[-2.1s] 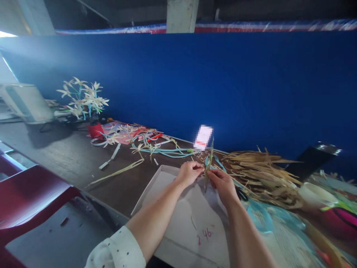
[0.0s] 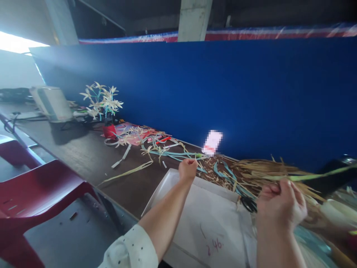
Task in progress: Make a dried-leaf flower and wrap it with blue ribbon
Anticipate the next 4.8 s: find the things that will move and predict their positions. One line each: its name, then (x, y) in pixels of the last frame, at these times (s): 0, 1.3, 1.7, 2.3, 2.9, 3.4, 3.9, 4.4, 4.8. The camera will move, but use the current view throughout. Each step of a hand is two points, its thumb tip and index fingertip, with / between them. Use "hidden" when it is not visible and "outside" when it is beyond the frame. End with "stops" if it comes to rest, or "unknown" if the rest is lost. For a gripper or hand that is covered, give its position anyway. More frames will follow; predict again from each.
long pale green leaf: (301, 178) (176, 150) (171, 165) stops
thin dried leaf strip: (196, 159) (207, 177) (206, 167) (212, 173) (210, 168) (218, 179) stops
left hand: (196, 161)/(197, 163) (215, 179)/(214, 180) unknown
right hand: (275, 177)/(285, 186) (175, 152)/(177, 151) (206, 151)/(206, 149) (264, 179)/(280, 182) (238, 174)/(237, 170) (223, 176)/(219, 175) (226, 176)/(222, 176) (225, 175)/(223, 178) (224, 174)/(225, 180)

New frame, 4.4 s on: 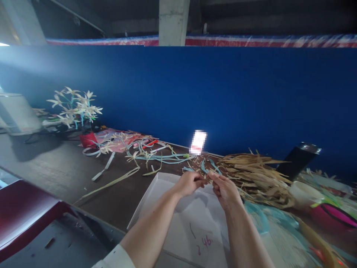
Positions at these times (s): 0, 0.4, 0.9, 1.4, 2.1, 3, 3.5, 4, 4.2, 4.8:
left hand: (206, 181)/(207, 185) (207, 182)/(205, 183) (209, 183)/(209, 186) (209, 186)/(211, 193) (206, 177)/(205, 184) (207, 182)/(205, 183) (204, 181)/(206, 186) (204, 181)/(206, 185) (203, 181)/(205, 187) (202, 181)/(204, 187)
right hand: (210, 172)/(209, 175) (209, 172)/(211, 177) (212, 169)/(213, 176) (215, 168)/(219, 178) (211, 172)/(207, 169) (207, 172)/(208, 174) (214, 170)/(213, 170) (222, 169)/(221, 169) (222, 169)/(222, 170) (224, 167)/(225, 167)

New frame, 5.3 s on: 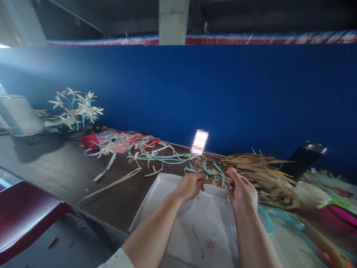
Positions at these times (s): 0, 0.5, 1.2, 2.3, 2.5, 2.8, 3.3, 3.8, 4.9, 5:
thin dried leaf strip: (216, 179) (210, 175) (214, 177) (213, 178) (210, 173) (211, 178) (212, 179) (215, 181) (209, 179) (207, 178)
left hand: (203, 180)/(206, 187) (205, 179)/(207, 185) (209, 182)/(210, 187) (206, 181)/(209, 185) (202, 173)/(204, 173) (210, 182)/(209, 185) (210, 183)/(212, 189) (211, 186)/(211, 190) (208, 183)/(210, 187) (207, 180)/(209, 186)
right hand: (229, 168)/(230, 172) (220, 171)/(217, 167) (220, 170)/(221, 173) (223, 170)/(221, 168) (222, 170)/(220, 169) (215, 171)/(213, 172) (216, 172)/(217, 177) (225, 169)/(222, 170) (216, 171)/(213, 169) (212, 174)/(210, 168)

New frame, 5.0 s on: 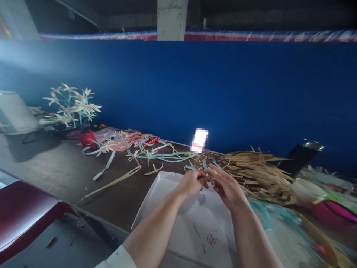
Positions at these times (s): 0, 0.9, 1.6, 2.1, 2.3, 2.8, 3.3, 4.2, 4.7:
left hand: (208, 178)/(210, 183) (208, 178)/(209, 180) (205, 173)/(207, 175) (204, 169)/(205, 174) (205, 169)/(205, 173) (207, 171)/(204, 176) (202, 167)/(200, 164) (205, 174)/(208, 175) (205, 173)/(206, 174)
right hand: (213, 171)/(211, 166) (217, 169)/(215, 166) (210, 176)/(206, 174) (208, 173)/(206, 169) (208, 173)/(206, 169) (208, 173)/(206, 173) (210, 173)/(210, 175) (207, 175)/(208, 180) (205, 175)/(207, 176)

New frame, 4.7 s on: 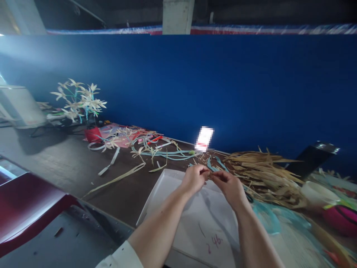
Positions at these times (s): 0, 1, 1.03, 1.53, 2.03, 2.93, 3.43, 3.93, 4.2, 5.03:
thin dried leaf strip: (211, 174) (212, 173) (212, 173) (217, 173) (221, 175) (218, 176) (220, 177) (220, 177) (215, 175) (216, 175)
left hand: (210, 172)/(211, 173) (213, 172)/(212, 173) (213, 172)/(212, 173) (215, 174)/(214, 174) (215, 175)/(213, 178) (217, 174)/(213, 180) (216, 177)/(215, 181) (214, 177)/(216, 183) (212, 172)/(213, 177) (218, 176)/(217, 185)
right hand: (211, 174)/(212, 176) (214, 170)/(214, 172) (213, 170)/(214, 171) (222, 167)/(222, 169) (231, 167)/(231, 171) unknown

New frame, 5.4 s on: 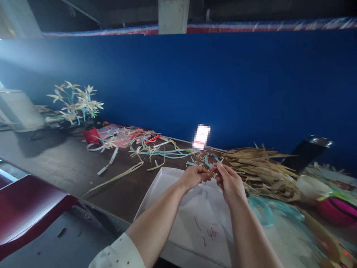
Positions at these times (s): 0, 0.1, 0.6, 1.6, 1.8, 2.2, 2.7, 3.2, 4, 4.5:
thin dried leaf strip: (214, 171) (214, 172) (213, 170) (211, 166) (211, 167) (211, 167) (208, 167) (200, 171) stops
left hand: (213, 174)/(212, 178) (212, 172)/(211, 177) (213, 174)/(213, 178) (209, 169)/(209, 172) (209, 170)/(209, 174) (209, 170)/(209, 175) (207, 165)/(206, 167) (201, 163)/(204, 169) (201, 159)/(203, 164) (202, 159)/(205, 161)
right hand: (219, 163)/(214, 165) (220, 162)/(214, 164) (215, 165)/(213, 168) (215, 167)/(214, 164) (211, 169)/(210, 166) (211, 168)/(210, 166) (207, 170)/(207, 171) (201, 175)/(199, 175) (201, 173)/(199, 171) (203, 173)/(200, 169)

